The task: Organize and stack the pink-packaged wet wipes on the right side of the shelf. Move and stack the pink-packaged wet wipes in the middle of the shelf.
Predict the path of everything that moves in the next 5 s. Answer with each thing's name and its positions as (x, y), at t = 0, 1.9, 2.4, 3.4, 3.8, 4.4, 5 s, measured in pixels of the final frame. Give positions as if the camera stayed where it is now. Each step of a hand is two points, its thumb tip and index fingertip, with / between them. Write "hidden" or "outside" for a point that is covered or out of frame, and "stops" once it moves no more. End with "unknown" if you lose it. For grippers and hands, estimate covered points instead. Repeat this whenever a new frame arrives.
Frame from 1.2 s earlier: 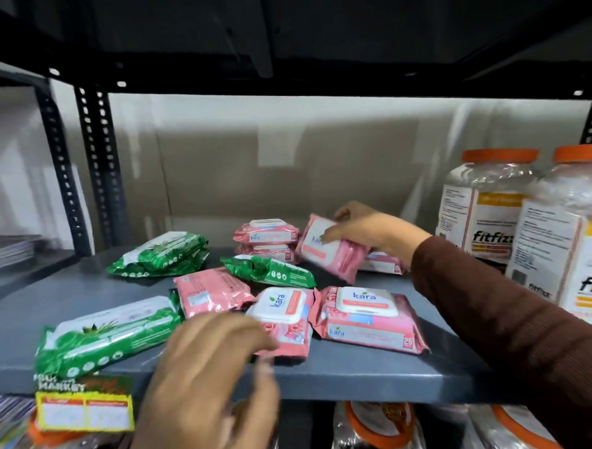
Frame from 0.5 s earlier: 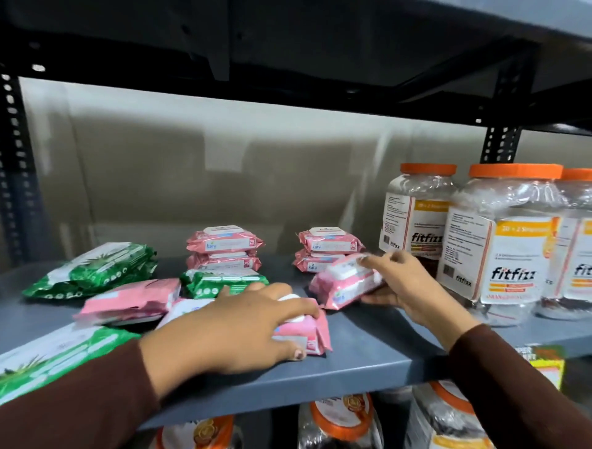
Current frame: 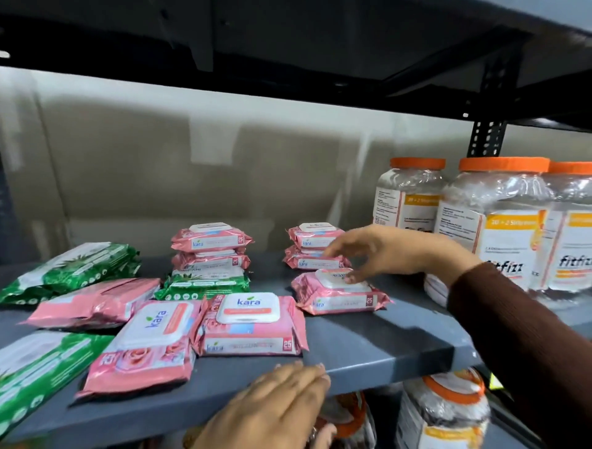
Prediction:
pink wet wipes pack: (250, 323) (273, 303) (349, 264) (345, 260) (355, 263) (348, 261) (348, 261)
green wet wipes pack: (204, 286) (204, 286) (204, 286) (204, 286) (204, 286) (204, 286) (226, 284)
left hand: (334, 428)/(337, 406) (302, 422)/(318, 395) (304, 406)/(305, 384) (310, 405)/(308, 383) (303, 427)/(304, 382) (225, 250)/(223, 240) (223, 290)/(216, 266)
right hand: (348, 288)/(326, 264) (267, 305)/(261, 297) (359, 248)/(374, 257) (336, 230)/(361, 239) (338, 258)/(344, 242) (299, 304)/(300, 285) (273, 368)/(282, 352)

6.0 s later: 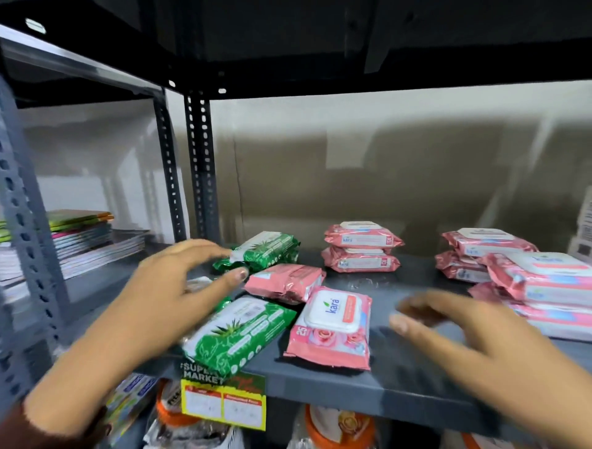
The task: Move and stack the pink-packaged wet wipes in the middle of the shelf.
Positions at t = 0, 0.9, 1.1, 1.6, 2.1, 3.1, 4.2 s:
pink wet wipes pack: (331, 326) (389, 314) (390, 303) (384, 304) (396, 304) (391, 299) (391, 299)
pink wet wipes pack: (285, 281) (257, 285) (261, 287) (260, 290) (264, 295) (367, 226) (386, 266)

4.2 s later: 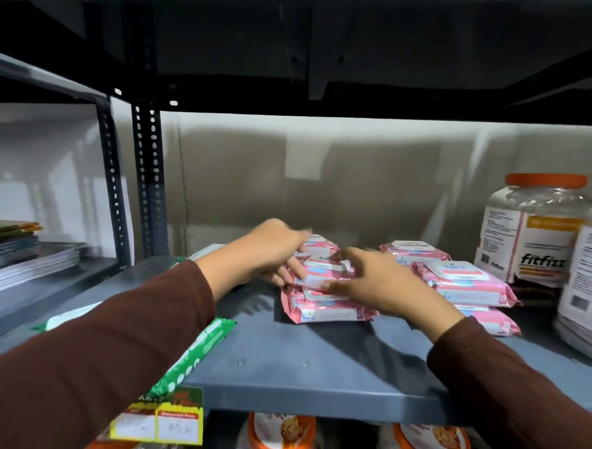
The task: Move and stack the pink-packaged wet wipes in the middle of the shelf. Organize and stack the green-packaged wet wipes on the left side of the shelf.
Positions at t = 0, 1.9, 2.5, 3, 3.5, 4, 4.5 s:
green wet wipes pack: (69, 318) hidden (139, 336) (167, 316) (150, 323) stops
green wet wipes pack: (192, 354) (192, 354) (192, 354) (192, 354) (348, 351) (291, 338) (181, 304)

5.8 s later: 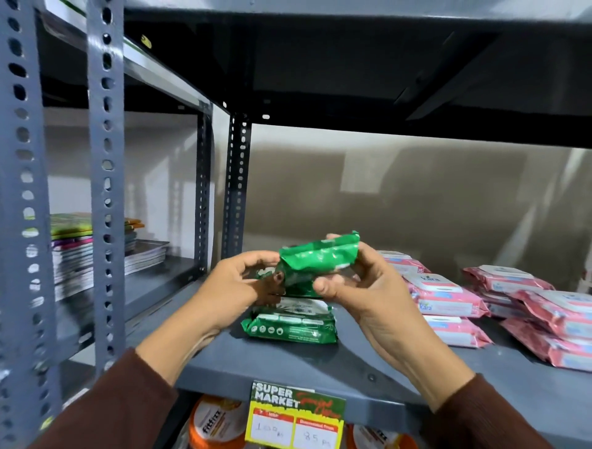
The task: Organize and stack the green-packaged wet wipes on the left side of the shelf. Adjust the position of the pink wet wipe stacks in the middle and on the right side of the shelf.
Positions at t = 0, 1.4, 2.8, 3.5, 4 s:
green wet wipes pack: (317, 262) (301, 302) (281, 295) stops
left hand: (283, 287)/(284, 264) (279, 254)/(275, 270) (273, 296)/(271, 273) (422, 283)/(423, 279) (424, 285)/(413, 294)
right hand: (318, 290)/(322, 248) (317, 256)/(308, 255) (297, 286)/(300, 282) (463, 275)/(456, 268) (450, 291)/(435, 283)

